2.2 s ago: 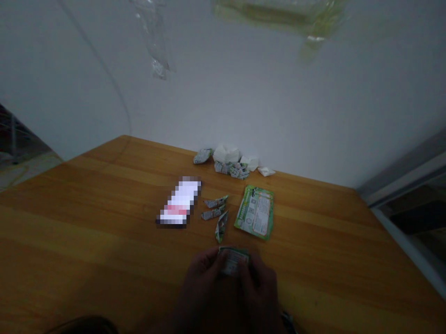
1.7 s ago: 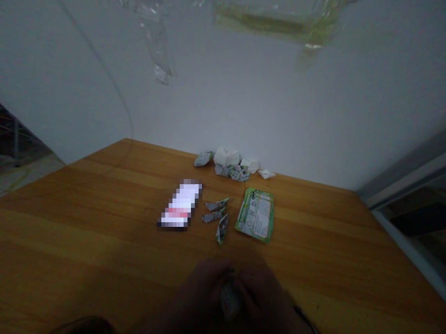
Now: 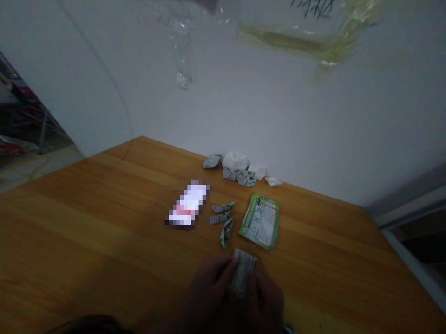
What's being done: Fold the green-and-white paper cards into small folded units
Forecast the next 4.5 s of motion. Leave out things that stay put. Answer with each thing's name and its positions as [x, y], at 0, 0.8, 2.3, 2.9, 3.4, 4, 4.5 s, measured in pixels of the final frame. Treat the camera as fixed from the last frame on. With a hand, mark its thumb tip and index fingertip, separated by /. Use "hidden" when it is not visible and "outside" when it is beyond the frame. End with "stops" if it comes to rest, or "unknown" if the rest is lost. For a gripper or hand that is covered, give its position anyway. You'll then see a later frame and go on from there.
green-and-white paper card: [242, 272] [237, 275] [231, 296] [235, 263] [233, 266] [232, 277] [236, 284]
left hand: [239, 263]/[242, 275] [232, 262]/[234, 276] [230, 262]/[235, 260] [236, 257]/[234, 266] [235, 254]/[231, 262] [237, 263]/[233, 270] [241, 267]/[234, 272]
right hand: [249, 277]/[240, 278] [261, 265]/[245, 256] [233, 284]/[235, 291] [243, 264]/[241, 265] [243, 265]/[239, 272] [241, 268]/[240, 283] [240, 271]/[238, 285]

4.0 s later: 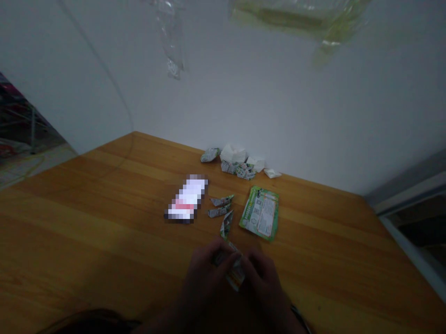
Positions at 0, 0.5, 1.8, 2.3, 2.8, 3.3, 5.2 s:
green-and-white paper card: [233, 267] [237, 274] [237, 254] [244, 249] [244, 250] [251, 257] [230, 299]
left hand: [237, 254]/[234, 261] [241, 258]/[235, 263] [237, 247]/[237, 262] [243, 259]/[252, 260] [240, 257]/[249, 263] [239, 254]/[243, 269] [240, 266]/[234, 286]
right hand: [241, 259]/[241, 273] [240, 262]/[240, 275] [246, 263]/[237, 259] [248, 252]/[246, 261] [248, 251]/[245, 262] [241, 255]/[251, 236] [237, 288]/[232, 279]

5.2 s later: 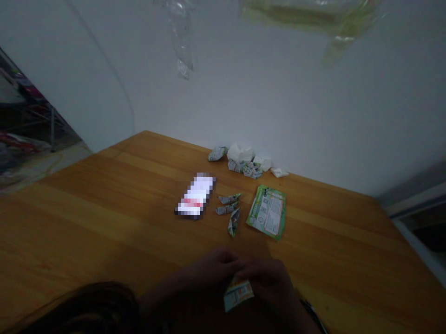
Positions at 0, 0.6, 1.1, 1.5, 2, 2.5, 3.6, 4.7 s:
green-and-white paper card: [238, 292] [249, 254] [252, 246] [249, 241] [247, 256] [247, 252] [251, 249] [250, 255]
left hand: [248, 262]/[241, 281] [242, 256]/[246, 259] [250, 249]/[248, 250] [249, 246]/[244, 247] [245, 250]/[245, 253] [242, 243]/[244, 244] [246, 246]/[253, 242] [251, 268]/[261, 252]
right hand: [244, 283]/[240, 274] [256, 263]/[253, 258] [254, 256]/[255, 261] [251, 254]/[250, 253] [251, 254]/[249, 259] [255, 259]/[250, 255] [252, 256]/[248, 241] [252, 257]/[250, 243]

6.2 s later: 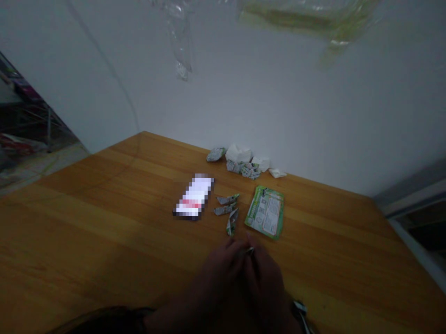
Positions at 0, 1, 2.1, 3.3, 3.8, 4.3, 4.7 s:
left hand: [243, 259]/[252, 250] [247, 266]/[248, 238] [245, 252]/[247, 235] [244, 243]/[241, 233] [247, 255]/[249, 242] [233, 254]/[244, 247] [248, 265]/[251, 269]
right hand: [247, 260]/[246, 237] [251, 264]/[250, 236] [252, 268]/[250, 235] [258, 246]/[259, 239] [252, 258]/[252, 244] [260, 257]/[254, 255] [256, 256]/[258, 259]

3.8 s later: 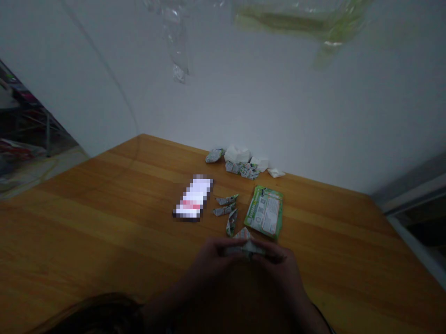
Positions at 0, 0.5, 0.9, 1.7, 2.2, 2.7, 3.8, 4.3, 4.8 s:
green-and-white paper card: [245, 245] [246, 250] [251, 257] [249, 271] [242, 254] [249, 253] [239, 252] [248, 251] [250, 252]
left hand: [247, 254]/[248, 241] [233, 253]/[244, 247] [247, 264]/[250, 268] [251, 276]/[259, 262] [239, 258]/[246, 238] [244, 259]/[252, 235] [240, 239]/[237, 228] [242, 253]/[246, 251] unknown
right hand: [251, 257]/[251, 243] [259, 256]/[254, 254] [255, 255]/[257, 258] [253, 255]/[253, 255] [253, 267]/[244, 246] [257, 260]/[251, 257] [243, 262]/[243, 245] [250, 253]/[253, 233] [244, 259]/[247, 236]

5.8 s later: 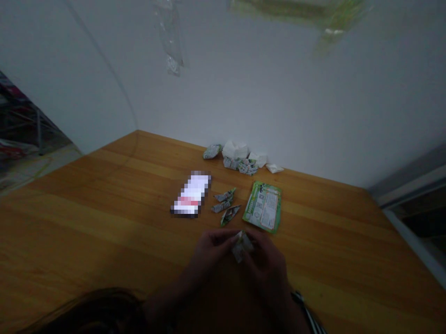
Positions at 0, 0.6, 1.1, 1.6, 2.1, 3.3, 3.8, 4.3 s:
left hand: [241, 239]/[244, 233] [249, 247]/[251, 246] [239, 236]/[244, 244] [243, 245]/[251, 243] [240, 247]/[244, 235] [245, 246]/[247, 237] [244, 239]/[245, 229] [246, 242]/[245, 242]
right hand: [248, 252]/[248, 234] [249, 255]/[241, 240] [249, 247]/[248, 235] [257, 244]/[252, 241] [253, 251]/[250, 244] [254, 253]/[253, 250] [255, 243]/[259, 244] [251, 245]/[256, 233]

